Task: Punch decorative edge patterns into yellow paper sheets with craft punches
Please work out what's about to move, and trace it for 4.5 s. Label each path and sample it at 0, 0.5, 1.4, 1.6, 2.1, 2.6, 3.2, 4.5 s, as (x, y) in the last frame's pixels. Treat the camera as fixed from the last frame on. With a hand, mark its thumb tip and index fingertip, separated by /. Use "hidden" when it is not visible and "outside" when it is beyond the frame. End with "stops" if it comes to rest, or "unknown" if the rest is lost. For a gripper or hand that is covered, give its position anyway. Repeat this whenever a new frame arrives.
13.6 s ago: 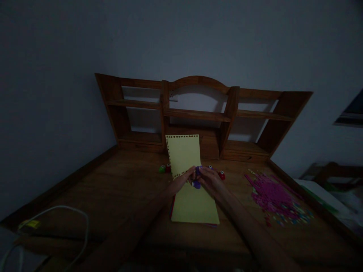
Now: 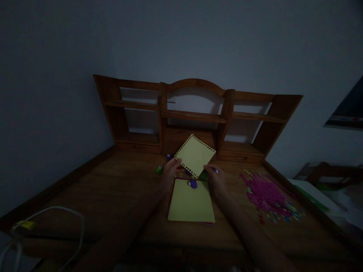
yellow paper sheet with punched edges: (195, 155) (198, 155) (198, 154) (198, 154) (197, 157) (199, 155) (193, 159) (183, 164)
purple craft punch: (216, 171) (220, 169) (220, 169) (220, 169) (220, 169) (217, 172) (216, 170) (196, 170)
left hand: (182, 160)/(184, 159) (183, 161)/(185, 163) (181, 160)/(184, 162) (181, 160)/(184, 162) (180, 160)/(183, 162) (190, 165)/(191, 168) (196, 172)/(197, 174) (189, 166)/(187, 169)

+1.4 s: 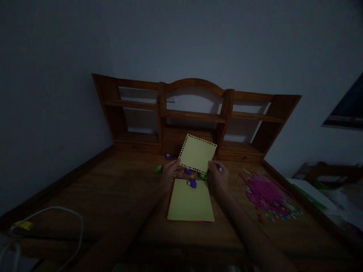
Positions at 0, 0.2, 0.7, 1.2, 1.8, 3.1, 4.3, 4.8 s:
yellow paper sheet with punched edges: (197, 154) (197, 154) (197, 156) (199, 155) (192, 159) (183, 164) stops
purple craft punch: (220, 168) (219, 168) (219, 169) (216, 171) (215, 170) (195, 170) (196, 172) (195, 174)
left hand: (180, 159)/(184, 162) (180, 160)/(184, 162) (180, 159)/(183, 161) (189, 165)/(191, 167) (196, 172)/(196, 173) (188, 165)/(186, 168) (189, 166)/(188, 171) (191, 170)/(190, 172)
right hand: (211, 163)/(210, 162) (211, 163)/(210, 162) (210, 163)/(209, 164) (214, 162)/(212, 165) (209, 163)/(207, 163) (197, 168)/(195, 168) (197, 170)/(196, 170) (196, 170)/(196, 172)

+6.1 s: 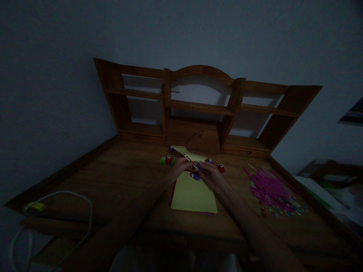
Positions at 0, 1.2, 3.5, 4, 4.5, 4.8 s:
yellow paper sheet with punched edges: (191, 156) (192, 159) hidden hidden (177, 140) (176, 138)
left hand: (196, 162)/(195, 166) (204, 166)/(205, 165) unknown
right hand: (200, 163)/(201, 165) (198, 166)/(199, 166) (207, 156)/(201, 162) (197, 164)/(198, 161) (203, 160)/(201, 160) (207, 159)/(204, 159)

